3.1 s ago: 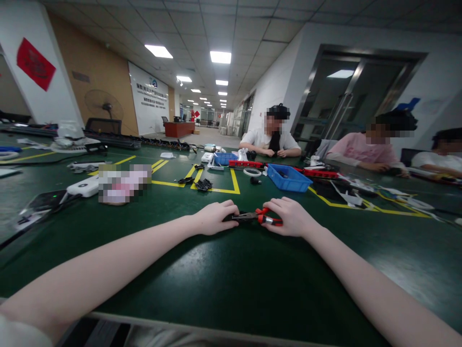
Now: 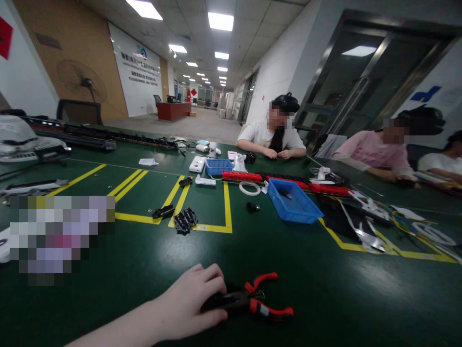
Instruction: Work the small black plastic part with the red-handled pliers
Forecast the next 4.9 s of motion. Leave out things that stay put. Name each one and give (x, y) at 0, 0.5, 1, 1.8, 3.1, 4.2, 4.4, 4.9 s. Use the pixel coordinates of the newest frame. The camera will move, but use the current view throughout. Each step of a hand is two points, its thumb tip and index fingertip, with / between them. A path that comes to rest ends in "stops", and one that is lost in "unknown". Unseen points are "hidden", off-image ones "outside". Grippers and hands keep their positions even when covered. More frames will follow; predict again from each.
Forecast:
red-handled pliers: (251, 301) (251, 301) (251, 301) (244, 295) (247, 297) (253, 289) (253, 292) (248, 294)
small black plastic part: (220, 297) (220, 299) (220, 301) (212, 300) (210, 298) (217, 301) (217, 302) (213, 301)
left hand: (224, 317)/(226, 301) (224, 317)/(223, 299) (222, 318)/(220, 301) (213, 317)/(224, 298) (212, 310)/(212, 307) (213, 305)/(220, 305) (213, 304)/(219, 305) (213, 314)/(217, 304)

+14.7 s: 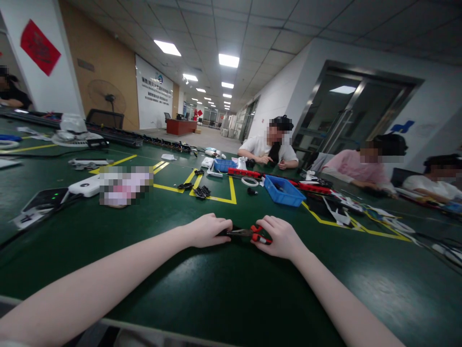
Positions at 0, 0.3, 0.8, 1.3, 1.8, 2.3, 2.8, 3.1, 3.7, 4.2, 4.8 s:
red-handled pliers: (252, 233) (252, 233) (251, 232) (254, 230) (251, 228) (264, 219) (279, 214) (268, 221) (250, 234) stops
right hand: (256, 239)/(256, 227) (255, 239)/(255, 226) (255, 237)/(256, 224) (258, 234)/(258, 219) (251, 234)/(254, 219) (267, 214)/(254, 227) (269, 218)/(266, 214) (258, 224)/(262, 224) (254, 229)/(253, 227) stops

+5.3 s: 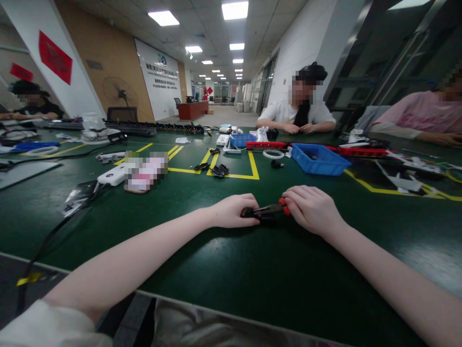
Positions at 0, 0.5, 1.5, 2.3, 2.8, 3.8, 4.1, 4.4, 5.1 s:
red-handled pliers: (279, 207) (278, 209) (281, 210) (285, 210) (286, 208) (288, 204) (280, 211) stops
left hand: (258, 224)/(258, 219) (259, 225)/(258, 218) (260, 225)/(260, 218) (260, 226)/(261, 217) (261, 225)/(264, 209) (260, 228)/(258, 217) stops
right hand: (287, 199)/(284, 200) (286, 200)/(284, 202) (287, 200)/(286, 202) (290, 200)/(291, 203) (290, 201)/(292, 203) (292, 198)/(293, 200) (284, 203)/(286, 204) stops

